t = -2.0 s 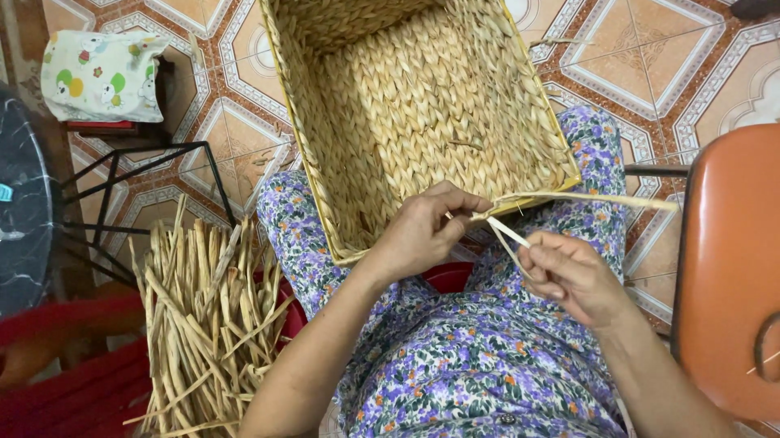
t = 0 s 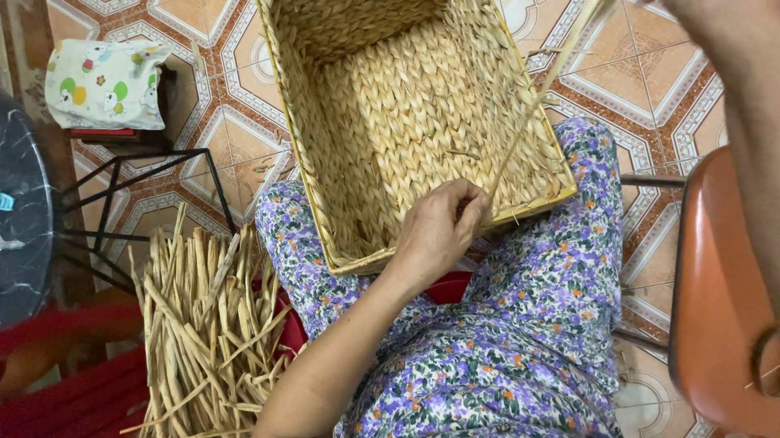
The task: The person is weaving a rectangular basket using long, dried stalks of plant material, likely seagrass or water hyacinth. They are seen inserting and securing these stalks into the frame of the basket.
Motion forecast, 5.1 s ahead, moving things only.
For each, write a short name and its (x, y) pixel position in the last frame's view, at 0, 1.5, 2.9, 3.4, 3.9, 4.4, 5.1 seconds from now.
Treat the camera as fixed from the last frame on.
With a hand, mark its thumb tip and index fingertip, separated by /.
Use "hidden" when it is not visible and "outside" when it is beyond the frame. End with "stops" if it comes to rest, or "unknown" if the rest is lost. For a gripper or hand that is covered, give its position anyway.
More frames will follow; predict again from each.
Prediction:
long dried weaving stalk: (555, 71) (483, 97) (536, 312) (638, 115) (535, 5) (527, 12) (524, 24)
left hand: (486, 204)/(476, 213) (486, 231)/(477, 220) (486, 203)/(476, 219) (503, 232)/(488, 215) (506, 179)/(496, 180) (516, 115)/(510, 105) (515, 75)/(515, 69)
right hand: outside/(580, 20) (491, 213)/(503, 199) (522, 283)/(509, 275) (690, 70)/(675, 72) outside outside outside

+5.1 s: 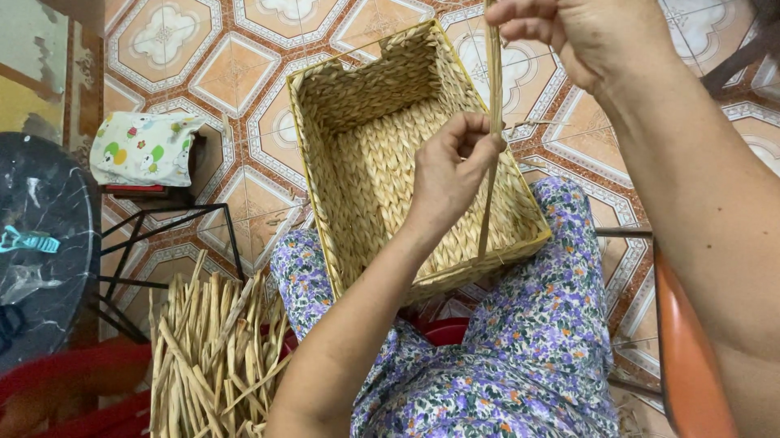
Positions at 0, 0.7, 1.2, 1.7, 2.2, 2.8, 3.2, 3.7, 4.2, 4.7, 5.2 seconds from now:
long dried weaving stalk: (495, 97) (518, 116) (502, 152) (520, 180) (512, 165) (513, 182) (493, 188) (450, 199) (528, 342) (485, 339) (607, 246)
left hand: (492, 135)/(492, 131) (480, 274)/(469, 253) (483, 260)/(475, 249) (480, 262)/(471, 244) (485, 260)/(474, 250) (482, 262)/(472, 251) (483, 256)/(473, 253) (479, 244)/(470, 252) (480, 245)/(471, 257) (478, 242)/(468, 256) (492, 261)/(486, 248)
right hand: outside (530, 58)/(515, 88) (488, 213)/(487, 215) (476, 238)/(484, 232) (488, 253)/(487, 242) (483, 247)/(498, 252) (486, 252)/(487, 247) (492, 266)/(495, 252) (552, 370)/(548, 365) (499, 321)/(491, 311) (650, 228)/(643, 237)

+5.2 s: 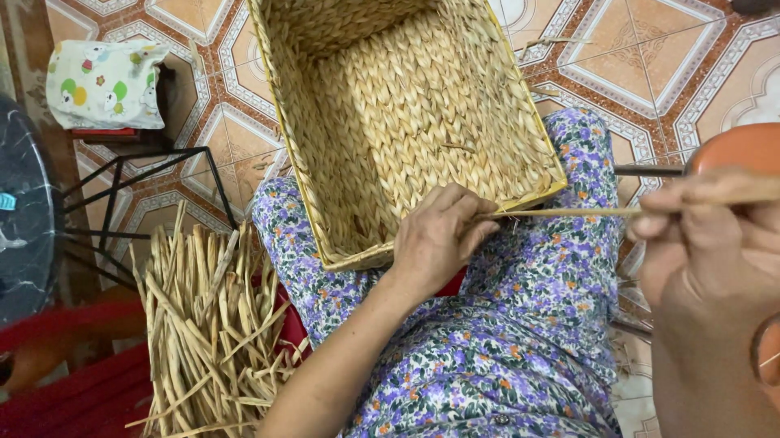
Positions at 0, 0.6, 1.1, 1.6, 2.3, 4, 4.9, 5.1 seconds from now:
rectangular woven basket: (402, 103) (383, 102) (391, 102) (392, 98) (393, 100) (385, 107) stops
long dried weaving stalk: (634, 212) (442, 146) (465, 160) (472, 147) (477, 154) (518, 76) (540, 183) (550, 193)
left hand: (495, 226)/(488, 211) (484, 195)/(476, 201) (486, 197)/(478, 198) (487, 196)/(481, 195) (481, 198)/(493, 191) (492, 223)/(483, 218) (493, 225)/(479, 213) (493, 227)/(478, 210)
right hand: (692, 190)/(679, 201) (534, 192)/(529, 166) (529, 207)/(537, 200) (493, 247)/(501, 208) (526, 239)/(504, 209) (507, 33)/(497, 68) (495, 192)/(500, 186) (485, 208)/(491, 201)

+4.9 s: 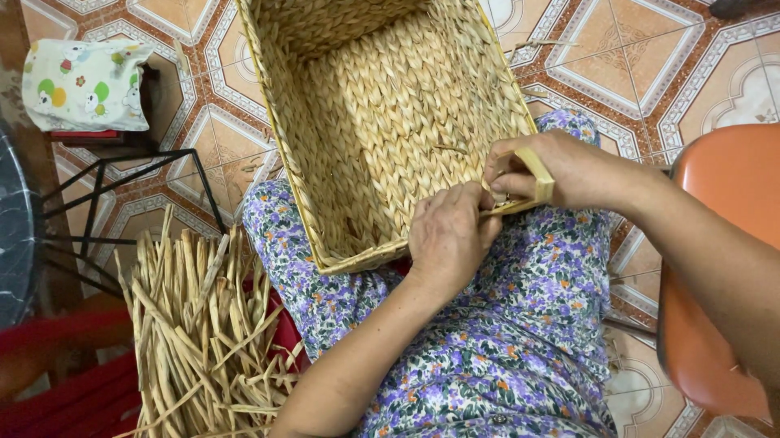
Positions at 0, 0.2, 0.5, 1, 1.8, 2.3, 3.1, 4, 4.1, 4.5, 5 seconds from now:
long dried weaving stalk: (541, 180) (551, 189) (523, 181) (477, 144) (485, 252) (617, 267) (536, 347) (464, 86) (457, 82) (493, 116) (486, 142)
left hand: (495, 222)/(482, 209) (495, 224)/(481, 207) (492, 223)/(481, 207) (488, 209)/(486, 211) (483, 198)/(479, 209) (490, 208)/(479, 212) (460, 237)/(460, 223) (469, 222)/(461, 223) (467, 218)/(460, 220) (468, 214)/(461, 210) (469, 228)/(456, 214)
right hand: (497, 189)/(501, 184) (488, 205)/(493, 197) (491, 206)/(502, 193) (523, 225)/(524, 203) (507, 253)/(490, 231) (648, 294)/(636, 278) (585, 394)/(557, 375) (466, 24)/outside (481, 32)/(456, 19) (498, 146)/(491, 159) (470, 208)/(476, 194)

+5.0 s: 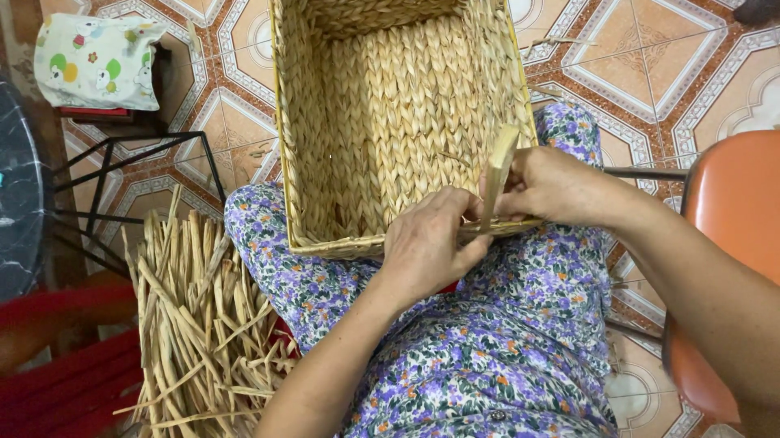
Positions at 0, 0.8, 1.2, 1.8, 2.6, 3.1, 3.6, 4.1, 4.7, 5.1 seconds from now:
long dried weaving stalk: (505, 146) (463, 168) (492, 150) (482, 173) (599, 268) (552, 106) (547, 105) (532, 173) (538, 202) (490, 178)
left hand: (483, 233)/(471, 218) (479, 234)/(473, 201) (489, 224)/(476, 218) (483, 216)/(471, 220) (482, 221)/(474, 219) (492, 230)/(484, 221) (493, 235)/(484, 221) (495, 235)/(486, 219) (488, 235)/(484, 224) (485, 226)/(481, 225)
right hand: (483, 213)/(490, 199) (482, 221)/(479, 203) (508, 215)/(518, 208) (495, 237)/(503, 234) (596, 277)/(590, 274) (554, 111)/(573, 78) (540, 85)/(531, 88) (502, 183)/(506, 179) (495, 219)/(487, 204) (488, 216)/(498, 199)

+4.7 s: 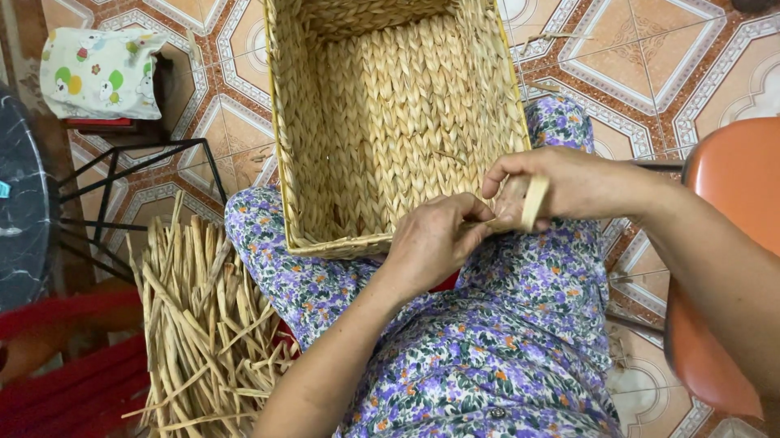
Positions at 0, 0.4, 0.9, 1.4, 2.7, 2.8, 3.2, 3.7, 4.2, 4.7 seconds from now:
long dried weaving stalk: (535, 197) (488, 174) (488, 175) (516, 294) (493, 106) (487, 111) (525, 134) (504, 185) (481, 174) (486, 176)
left hand: (485, 231)/(481, 220) (482, 222)/(479, 222) (483, 212)/(477, 221) (488, 211)/(474, 228) (485, 224)/(478, 222) (484, 221)/(476, 219) (487, 218)/(479, 215) (493, 235)/(481, 221) (486, 231)/(475, 221) (491, 218)/(480, 219)
right hand: (492, 215)/(485, 201) (486, 212)/(496, 195) (510, 239)/(517, 227) (535, 340)/(545, 338) (490, 112)/(506, 45) (486, 97)/(503, 18) (528, 114)/(520, 112) (497, 203)/(495, 198) (491, 215)/(501, 200) (501, 247)/(507, 230)

